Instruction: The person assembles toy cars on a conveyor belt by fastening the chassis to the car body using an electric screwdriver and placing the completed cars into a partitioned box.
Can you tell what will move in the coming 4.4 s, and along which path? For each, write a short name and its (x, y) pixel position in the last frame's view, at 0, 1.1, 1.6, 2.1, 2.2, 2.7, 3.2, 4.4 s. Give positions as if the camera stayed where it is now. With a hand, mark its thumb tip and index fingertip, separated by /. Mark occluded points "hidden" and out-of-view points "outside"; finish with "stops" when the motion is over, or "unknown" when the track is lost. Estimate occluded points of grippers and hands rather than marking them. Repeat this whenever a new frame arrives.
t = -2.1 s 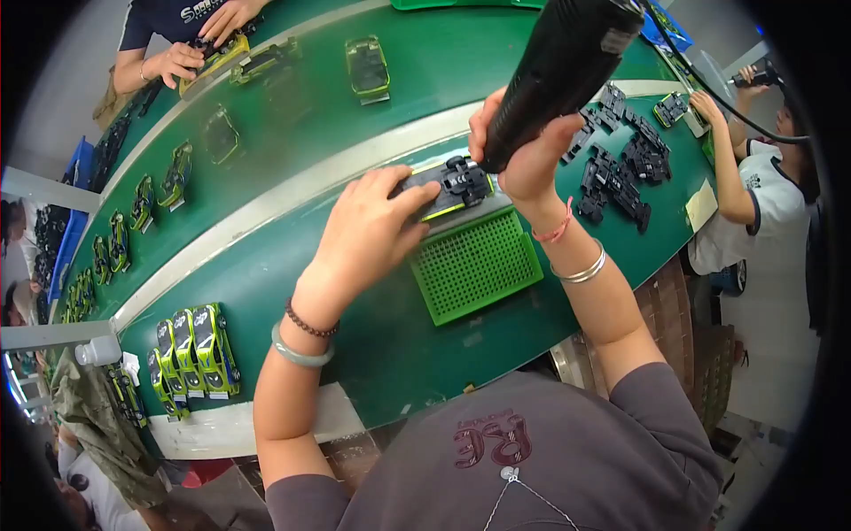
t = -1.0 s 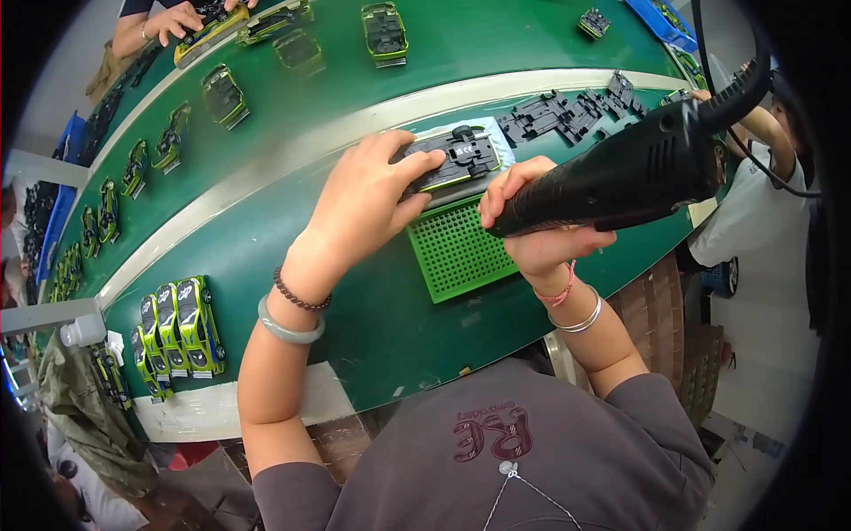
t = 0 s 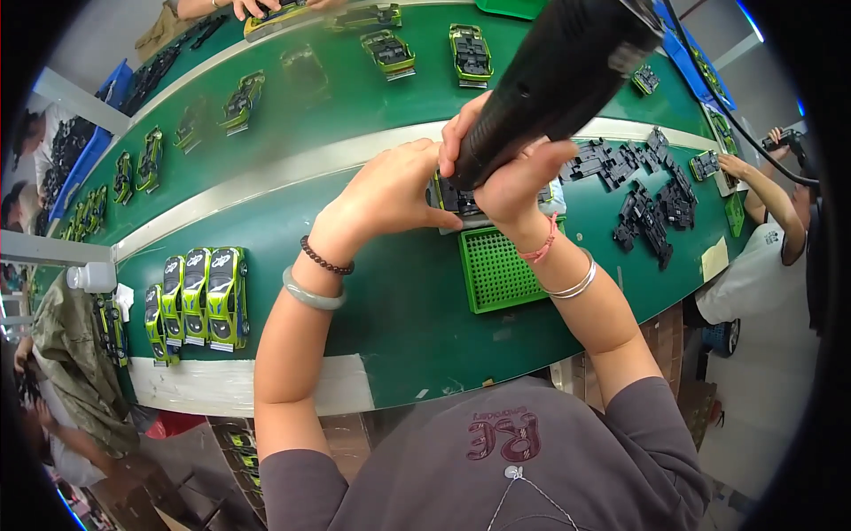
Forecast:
black electric screwdriver: (552, 80) (676, 207) (672, 208) (680, 220) (676, 218) (669, 219) (672, 214) (648, 265)
lime green toy car: (476, 196) (487, 183) (269, 201) (447, 131) (457, 130) (197, 184) (339, 118) (526, 161)
left hand: (457, 223)/(455, 169) (446, 219)/(447, 160) (289, 206)/(274, 158) (442, 144)/(450, 115) (448, 151)/(460, 118) (194, 225)/(180, 180) (325, 137)/(331, 106) (532, 151)/(531, 117)
right hand: (589, 163)/(460, 130) (689, 238)/(633, 211) (685, 250)/(628, 206) (690, 264)/(634, 216) (687, 261)/(631, 214) (681, 258)/(630, 210) (681, 246)/(629, 206) (537, 169)/(519, 133)

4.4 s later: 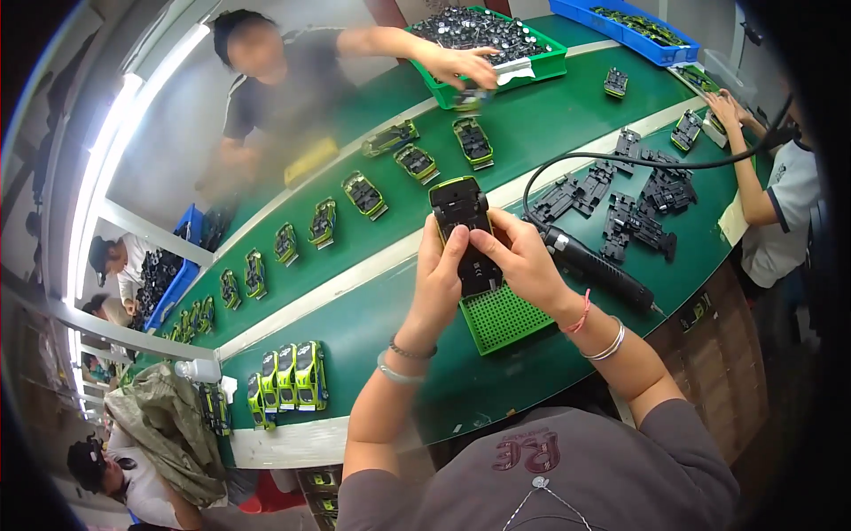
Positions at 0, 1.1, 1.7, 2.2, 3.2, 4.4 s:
lime green toy car: (467, 235) (481, 248) (474, 248) (466, 258) (451, 219) (465, 220)
left hand: (462, 228)/(463, 201) (467, 232)/(477, 216) (463, 231)/(472, 217) (445, 230)/(458, 230) (427, 218)/(445, 188) (472, 234)/(449, 188)
right hand: (472, 238)/(460, 216) (479, 236)/(467, 220) (486, 204)/(480, 184) (457, 230)/(451, 208) (501, 235)/(492, 196) (490, 189)/(484, 175)

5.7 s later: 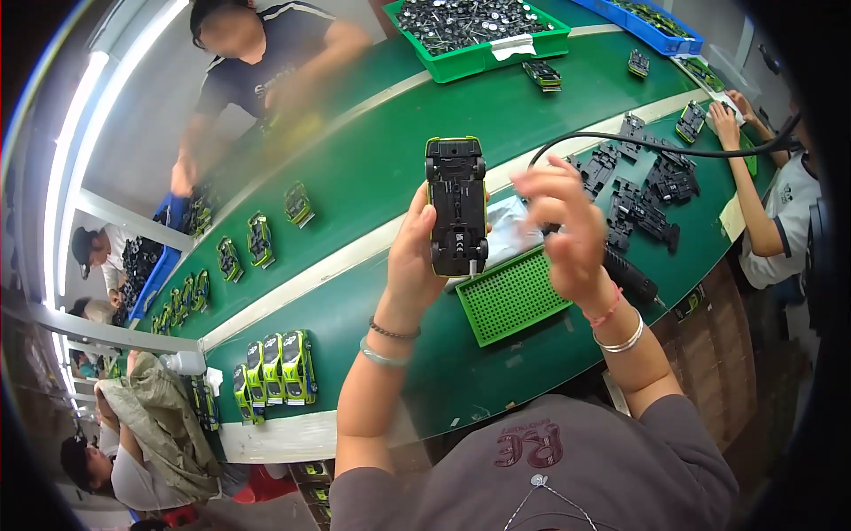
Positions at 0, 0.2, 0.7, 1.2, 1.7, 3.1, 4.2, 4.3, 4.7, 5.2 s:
black electric screwdriver: (616, 267) (616, 267) (616, 267) (616, 267) (616, 267) (616, 267) (598, 216) (608, 212) (586, 191) (634, 206)
lime green toy car: (456, 206) (463, 206) (466, 210) (419, 167) (477, 143) (281, 319) (311, 348) stops
left hand: (432, 203)/(453, 169) (438, 206)/(455, 170) (445, 213)/(431, 167) (419, 191)/(405, 147) (467, 156)/(471, 135) (290, 327)/(274, 306) (288, 221)/(258, 220) (292, 220)/(260, 220) (295, 215)/(262, 206) (490, 101)/(478, 83)
right hand: (546, 230)/(527, 184) (516, 202)/(522, 167) (501, 198)/(496, 162) (548, 197)/(540, 166) (578, 196)/(573, 184) (594, 192)/(581, 184) (596, 252)/(610, 225) (601, 251)/(614, 225) (571, 231)/(587, 203) (597, 261)/(598, 208)

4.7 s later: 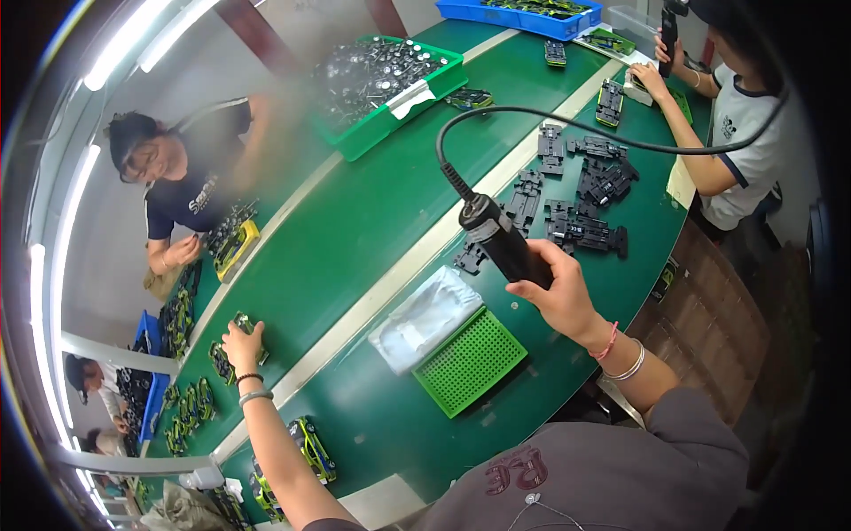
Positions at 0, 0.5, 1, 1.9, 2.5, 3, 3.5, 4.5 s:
black electric screwdriver: (507, 248) (562, 244) (584, 260) (589, 245) (588, 237) (573, 232) (565, 236) (516, 222)
bunch of black wheel axles: hidden hidden hidden hidden hidden (270, 150) (272, 377) (304, 387)
left hand: (261, 326)/(229, 323) (403, 167)/(387, 152) (406, 80)/(376, 76) (373, 89)/(360, 91) (335, 90)/(330, 97) (263, 145)/(261, 149) (268, 377)/(267, 379) (306, 388)/(288, 367)
right hand: (504, 290)/(517, 251) (538, 313)/(529, 251) (554, 321)/(544, 252) (569, 302)/(556, 239) (562, 298)/(556, 230) (575, 260)/(552, 220) (567, 247)/(546, 205) (514, 229)/(503, 211)

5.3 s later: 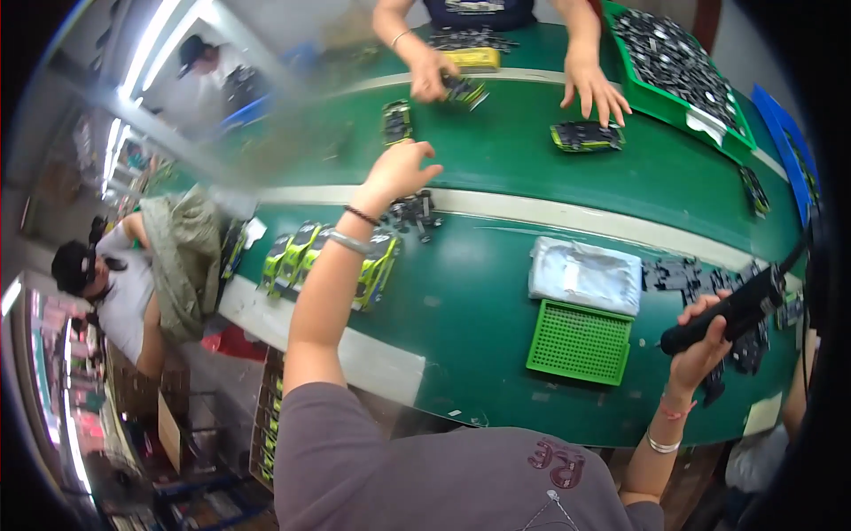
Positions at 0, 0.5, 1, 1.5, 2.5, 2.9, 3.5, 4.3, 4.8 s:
lime green toy car body: (396, 122) (401, 118) (440, 114) (458, 132) (472, 131) (481, 134) (480, 132) (480, 132) (488, 132)
left hand: (436, 168)/(427, 156) (433, 130)/(398, 121) (435, 133)/(424, 109) (424, 187)/(429, 163) (476, 147)/(485, 119) (486, 152)/(490, 127) (421, 224)/(422, 188) (440, 149)/(442, 109) (458, 147)/(462, 116)

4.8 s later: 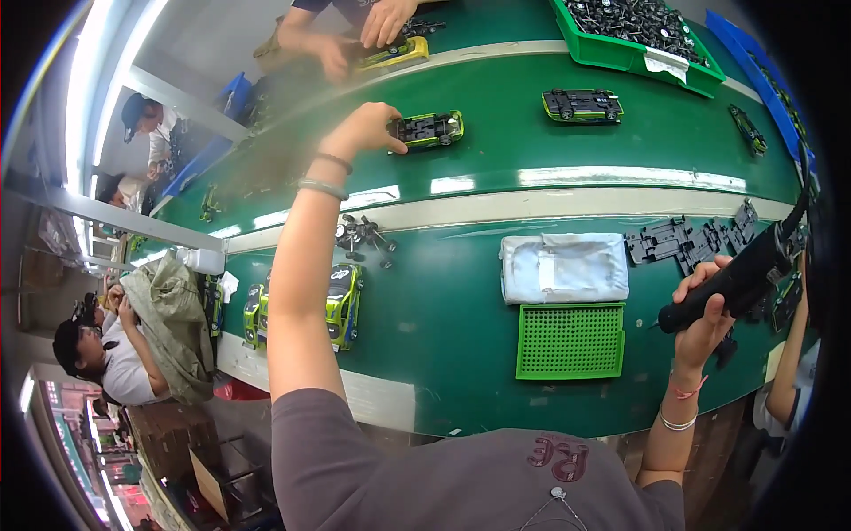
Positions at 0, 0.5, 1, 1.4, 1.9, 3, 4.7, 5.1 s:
black electric screwdriver: (729, 281) (730, 282) (729, 278) (726, 288) (726, 296) (680, 308) (697, 196) (739, 293)
lime green toy car body: (425, 130) (436, 130) (462, 137) stops
lime green toy car: (582, 106) (582, 106) (597, 105) (602, 113) (573, 261) stops
left hand: (400, 153)/(398, 119) (419, 144)/(407, 99) (601, 120)/(596, 89) (587, 135)/(597, 106) (551, 287)/(578, 259) stops
right hand: (719, 301)/(715, 253) (712, 302)/(710, 254) (711, 301)/(707, 255) (704, 327)/(696, 270) (720, 350)/(681, 285) (680, 379)/(611, 292) (711, 262)/(632, 206) (742, 377)/(673, 253)

